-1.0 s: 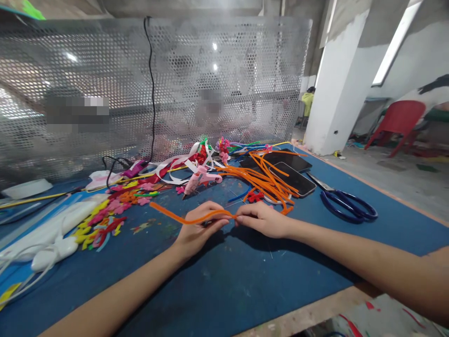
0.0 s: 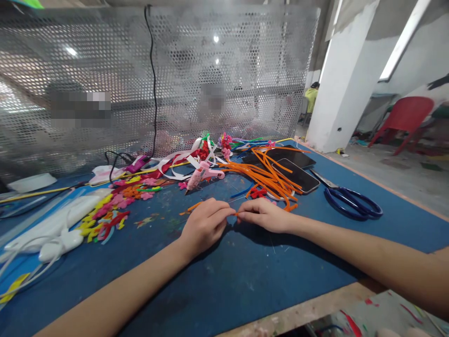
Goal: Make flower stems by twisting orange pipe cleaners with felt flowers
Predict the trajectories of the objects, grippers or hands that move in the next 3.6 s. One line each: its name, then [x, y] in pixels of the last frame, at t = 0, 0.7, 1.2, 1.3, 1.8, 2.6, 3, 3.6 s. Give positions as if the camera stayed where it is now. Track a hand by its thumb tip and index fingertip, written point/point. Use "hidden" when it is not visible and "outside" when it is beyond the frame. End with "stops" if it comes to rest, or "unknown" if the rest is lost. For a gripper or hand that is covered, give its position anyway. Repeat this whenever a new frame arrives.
long orange pipe cleaner: [235, 214] [230, 218] [225, 207] [226, 207] [223, 202] [234, 202] [234, 216] [228, 209]
left hand: [226, 214]/[235, 214] [232, 217]/[239, 215] [227, 199]/[232, 219] [229, 199]/[231, 219] [238, 208]/[229, 216] [236, 211]/[241, 211] [234, 215]/[236, 219] [234, 209]/[239, 212]

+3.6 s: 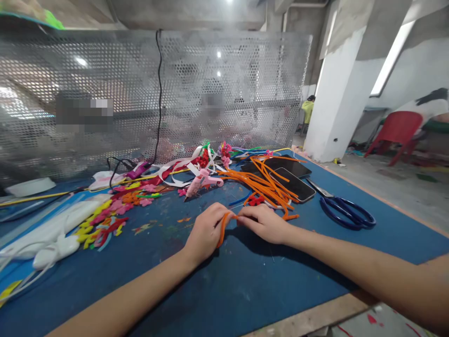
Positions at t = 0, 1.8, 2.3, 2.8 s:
long orange pipe cleaner: [227, 216] hidden hidden [223, 225]
bundle of orange pipe cleaners: [265, 185] [265, 185] [265, 185] [253, 188]
right hand: [238, 220]/[238, 228] [273, 159]/[273, 155] [263, 168]/[273, 177] [245, 188]/[248, 174]

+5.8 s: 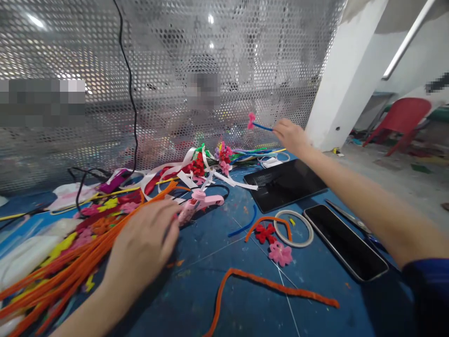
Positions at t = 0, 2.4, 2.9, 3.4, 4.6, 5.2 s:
long orange pipe cleaner: [247, 276] [247, 276] [247, 276] [247, 276] [247, 276] [267, 284]
bundle of orange pipe cleaners: [81, 262] [104, 242] stops
short orange pipe cleaner: [269, 219] hidden [218, 241] outside stops
black tablet: [286, 183] [283, 181] [283, 181] [294, 178] [280, 189] [274, 189]
pink felt flower: [280, 253] [280, 253] [280, 253] [280, 253] [280, 253] [260, 262]
right hand: [276, 134]/[271, 132] [309, 175]/[323, 172] [310, 175]/[322, 174] [328, 170]/[338, 174] [289, 219]/[279, 219] [274, 165]/[276, 165]

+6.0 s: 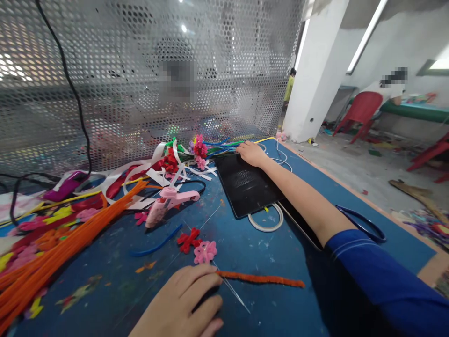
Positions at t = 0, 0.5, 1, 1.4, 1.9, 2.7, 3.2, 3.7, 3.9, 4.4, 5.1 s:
long orange pipe cleaner: [223, 274] [213, 275] [210, 276] [201, 268] [200, 267] [205, 269] [214, 281] [207, 275] [203, 260] stops
black tablet: [246, 184] [247, 185] [247, 186] [250, 187] [259, 191] [244, 195] stops
left hand: [216, 314]/[219, 309] [204, 304]/[211, 304] [202, 301]/[209, 306] [190, 283]/[199, 276] [191, 287]/[197, 276] [190, 285]/[206, 271] [207, 293]/[228, 283] [195, 272]/[213, 268] [192, 254]/[202, 254] stops
right hand: [241, 153]/[239, 153] [242, 153]/[241, 150] [242, 153]/[240, 151] [244, 154]/[241, 152] [250, 156]/[247, 154] [261, 208]/[249, 197] [263, 189]/[259, 179] [247, 171]/[239, 176] [240, 178]/[235, 182] [260, 190]/[251, 195] [248, 173]/[243, 174]

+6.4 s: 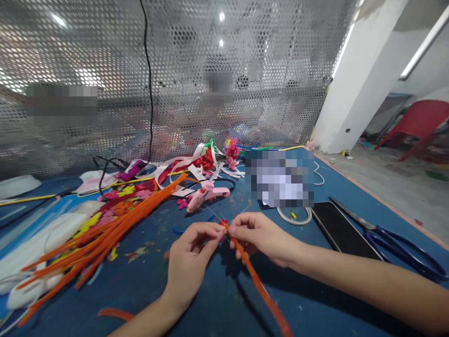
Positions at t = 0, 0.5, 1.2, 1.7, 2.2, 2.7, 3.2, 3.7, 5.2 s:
long orange pipe cleaner: [234, 240] [242, 187] [240, 204] [208, 171] [202, 174] [213, 180] [226, 193] [223, 196] [222, 207]
short orange pipe cleaner: [121, 314] [121, 314] [121, 314] [121, 314] [188, 256] [219, 229] [235, 234] stops
left hand: [220, 235]/[217, 236] [234, 193]/[227, 189] [242, 201]/[239, 205] [195, 167]/[189, 167] [189, 169]/[186, 168] [207, 176]/[203, 175] [221, 187]/[220, 189] [225, 193]/[225, 193] [227, 195]/[225, 200]
right hand: [226, 229]/[231, 237] [246, 191]/[243, 198] [243, 207]/[240, 218] outside unknown

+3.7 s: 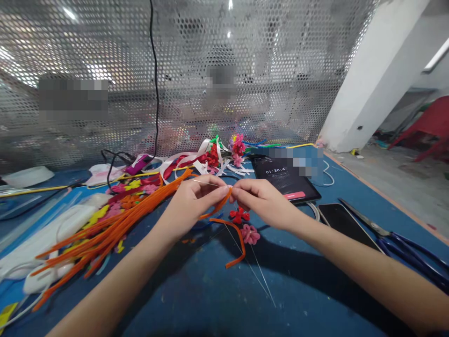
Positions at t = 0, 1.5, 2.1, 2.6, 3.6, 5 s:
long orange pipe cleaner: [229, 195] [227, 206] [233, 182] [235, 185] [231, 193] [231, 190]
left hand: [231, 192]/[230, 192] [233, 194]/[231, 199] [233, 202]/[236, 198] [229, 199]/[231, 198] [228, 193]/[232, 190] [231, 194]/[231, 198]
right hand: [233, 192]/[235, 206] [234, 198]/[237, 211] [231, 207]/[236, 215] [236, 203]/[247, 213] [238, 192]/[240, 207] [235, 203]/[241, 209]

